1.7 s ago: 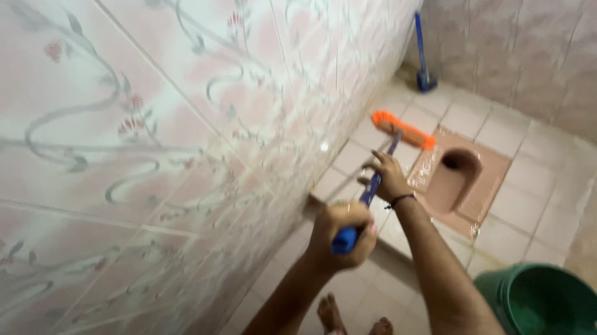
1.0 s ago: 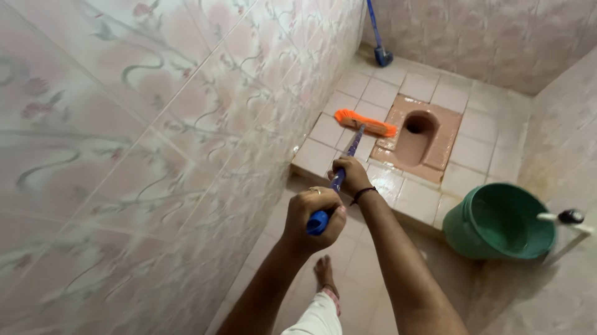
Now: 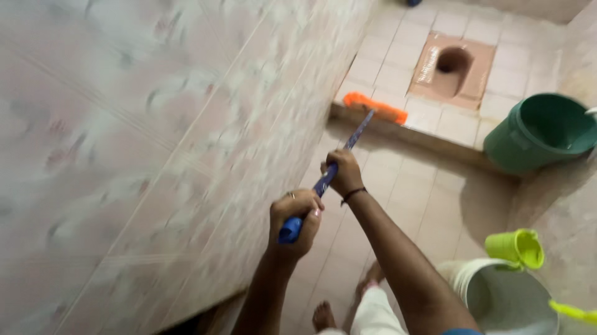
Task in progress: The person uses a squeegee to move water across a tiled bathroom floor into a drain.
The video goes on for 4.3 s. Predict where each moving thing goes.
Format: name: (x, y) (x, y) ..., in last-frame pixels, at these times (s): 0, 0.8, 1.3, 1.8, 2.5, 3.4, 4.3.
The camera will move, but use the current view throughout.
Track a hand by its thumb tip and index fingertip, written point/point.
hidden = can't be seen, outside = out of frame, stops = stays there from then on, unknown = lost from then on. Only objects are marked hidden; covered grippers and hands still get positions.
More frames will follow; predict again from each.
orange floor brush with blue handle: (371, 113) (350, 154) (378, 106) (424, 120) (445, 195) (357, 134) (471, 180)
left hand: (313, 211)/(315, 214) (304, 271)/(318, 267) (332, 175)/(348, 197) (317, 126)/(337, 141) (407, 142)/(413, 168) (400, 189)/(401, 194) (476, 226)/(477, 236)
right hand: (323, 164)/(330, 166) (318, 200)/(325, 200) (335, 160)/(341, 161) (359, 150)/(364, 153) (399, 194)/(404, 198) (356, 163)/(358, 165) (448, 202)/(459, 201)

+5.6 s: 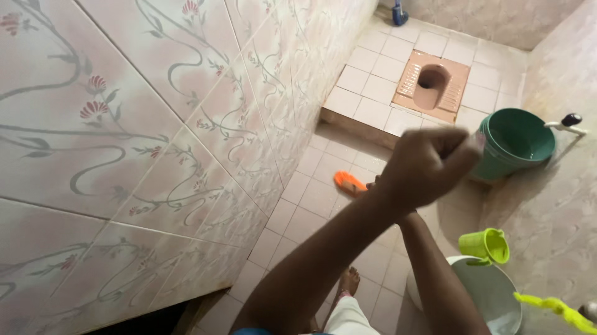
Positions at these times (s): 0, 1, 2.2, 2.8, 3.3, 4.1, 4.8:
orange floor brush with blue handle: (355, 186) (459, 181) (453, 139) (477, 134) (489, 124) (523, 108) (583, 90)
left hand: (478, 140)/(453, 172) outside outside outside outside outside outside
right hand: (377, 182)/(381, 177) (447, 196)/(451, 198) (464, 161)/(460, 165) (499, 153)/(512, 158) (499, 147)/(505, 153) (553, 148)/(552, 159) (545, 150)/(539, 156)

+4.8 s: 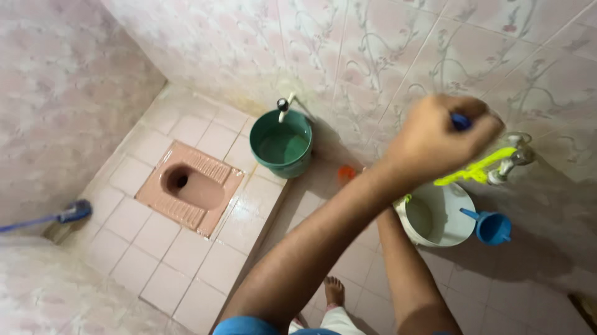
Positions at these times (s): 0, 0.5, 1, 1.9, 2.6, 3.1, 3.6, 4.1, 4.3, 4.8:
orange floor brush with blue handle: (348, 175) (371, 237) (375, 198) (387, 199) (366, 202) (343, 202) (337, 168) (363, 211) (355, 193) (339, 191)
lime green plastic mug: (407, 199) (407, 199) (407, 199) (407, 199) (407, 199) (407, 199) (407, 199) (407, 199) (407, 199) (399, 229)
left hand: (497, 120)/(491, 127) (439, 116)/(431, 131) (472, 81)/(446, 99) (492, 50)/(473, 71) (421, 85)/(409, 97) (357, 93)/(349, 109) (328, 118)/(309, 130) (302, 132)/(294, 145) (258, 165)/(255, 173) (178, 208)/(190, 218)
right hand: (361, 172)/(361, 173) (365, 179)/(368, 180) (392, 125)/(392, 119) (398, 128)/(401, 141) (362, 139)/(365, 150) (320, 147)/(332, 158) (330, 167)/(337, 175) (354, 173)/(351, 170) (363, 221)/(369, 217) (372, 238)/(380, 235)

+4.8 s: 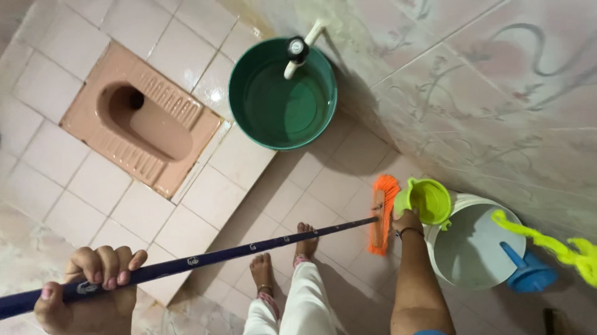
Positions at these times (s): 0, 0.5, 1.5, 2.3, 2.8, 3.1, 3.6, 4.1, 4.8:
orange floor brush with blue handle: (376, 220) (356, 229) (408, 320) outside outside outside outside outside outside
lime green plastic mug: (424, 202) (415, 171) (373, 97) stops
left hand: (53, 292)/(93, 294) (79, 271)/(110, 273) (187, 293)/(182, 299) unknown
right hand: (389, 217)/(399, 211) (417, 172)/(426, 185) (312, 242)/(299, 215) (385, 236)/(387, 236) (408, 271)/(408, 276) (448, 301)/(447, 307) (500, 334)/outside (558, 322)/(560, 330) outside

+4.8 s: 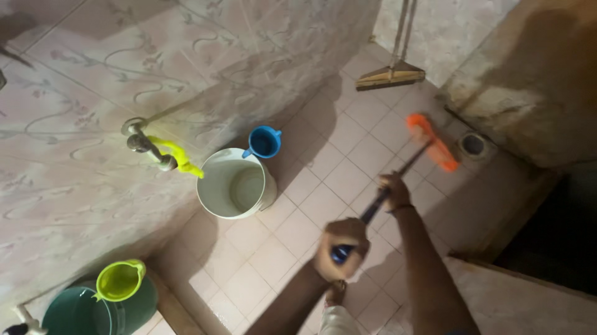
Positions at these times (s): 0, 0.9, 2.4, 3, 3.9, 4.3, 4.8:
orange floor brush with blue handle: (430, 143) (331, 126) (430, 115) (504, 110) (561, 153) (557, 152) (552, 157)
left hand: (361, 248)/(359, 255) (293, 254)/(286, 270) (391, 154)/(385, 158) (428, 168)/(421, 174) (508, 186)/(497, 197) (526, 208)/(506, 220) (541, 187)/(535, 195)
right hand: (381, 177)/(384, 172) (308, 161)/(312, 162) (377, 143)/(382, 149) (413, 148)/(417, 158) (459, 158)/(466, 177) (473, 167)/(474, 185) (465, 157)/(460, 168)

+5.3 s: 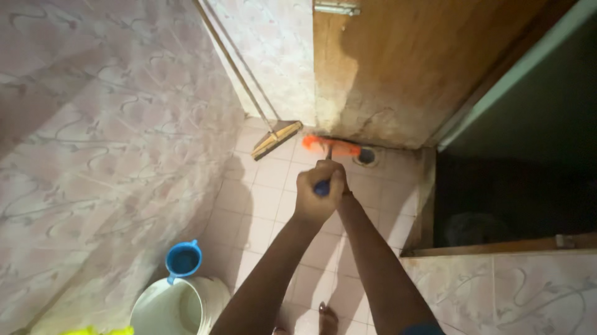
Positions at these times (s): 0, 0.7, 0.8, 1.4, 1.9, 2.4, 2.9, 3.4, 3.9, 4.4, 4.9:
orange floor brush with blue handle: (330, 147) (366, 207) (360, 195) (387, 211) (391, 209) (395, 179) (390, 174) (400, 223) (414, 152) (407, 151) (404, 143)
left hand: (337, 171)/(339, 174) (316, 154)/(319, 155) (316, 157)/(318, 159) (303, 145)/(295, 161) (312, 138)/(313, 143) (356, 107)/(352, 112) (432, 99)/(431, 107) (377, 134)/(374, 137) (349, 120)/(347, 124) (339, 117)/(334, 123) (335, 133)/(330, 133)
right hand: (324, 161)/(321, 168) (322, 182)/(329, 185) (321, 180)/(327, 182) (336, 182)/(341, 186) (349, 181)/(354, 187) (357, 163)/(363, 160) (402, 169)/(400, 179) (384, 190)/(391, 194) (366, 160)/(374, 168) (368, 166)/(369, 169) (370, 164)/(373, 164)

